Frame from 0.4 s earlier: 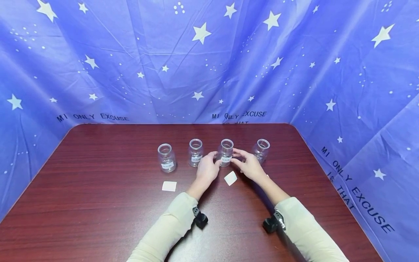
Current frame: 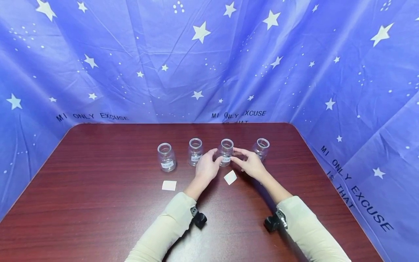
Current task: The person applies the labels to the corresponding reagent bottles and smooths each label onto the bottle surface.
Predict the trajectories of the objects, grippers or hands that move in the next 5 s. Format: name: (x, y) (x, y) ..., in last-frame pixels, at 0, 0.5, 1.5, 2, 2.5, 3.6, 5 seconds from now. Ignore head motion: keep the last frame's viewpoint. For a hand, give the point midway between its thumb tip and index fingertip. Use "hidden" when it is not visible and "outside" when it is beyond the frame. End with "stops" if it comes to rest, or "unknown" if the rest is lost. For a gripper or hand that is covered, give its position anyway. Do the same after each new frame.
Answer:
white label backing paper: hidden hidden (264, 180) (264, 180) (264, 179) (264, 180) (260, 173)
left hand: (223, 153) (221, 156) (254, 181) (266, 183) (267, 181) (263, 180) (262, 178)
right hand: (234, 154) (238, 155) (271, 175) (273, 178) (271, 180) (271, 181) (267, 177)

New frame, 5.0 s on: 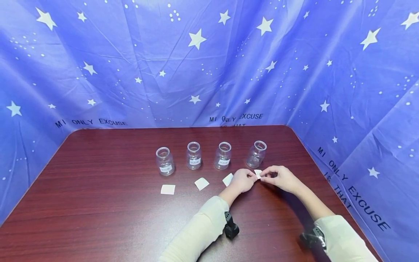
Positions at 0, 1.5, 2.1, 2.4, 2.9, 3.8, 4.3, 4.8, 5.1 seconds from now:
white adhesive label: (258, 174) (257, 175) (261, 171) (263, 168) (266, 167) (265, 167) (263, 167) (258, 168) (254, 167)
white label backing paper: (258, 175) (257, 176) (257, 175) (258, 174) (258, 174) (259, 185) stops
left hand: (260, 180) (257, 179) (256, 181) (256, 181) (256, 182) (254, 188) (256, 180) (258, 170) (255, 168)
right hand: (265, 179) (264, 177) (270, 171) (273, 168) (277, 166) (274, 165) (272, 166) (267, 166) (263, 166)

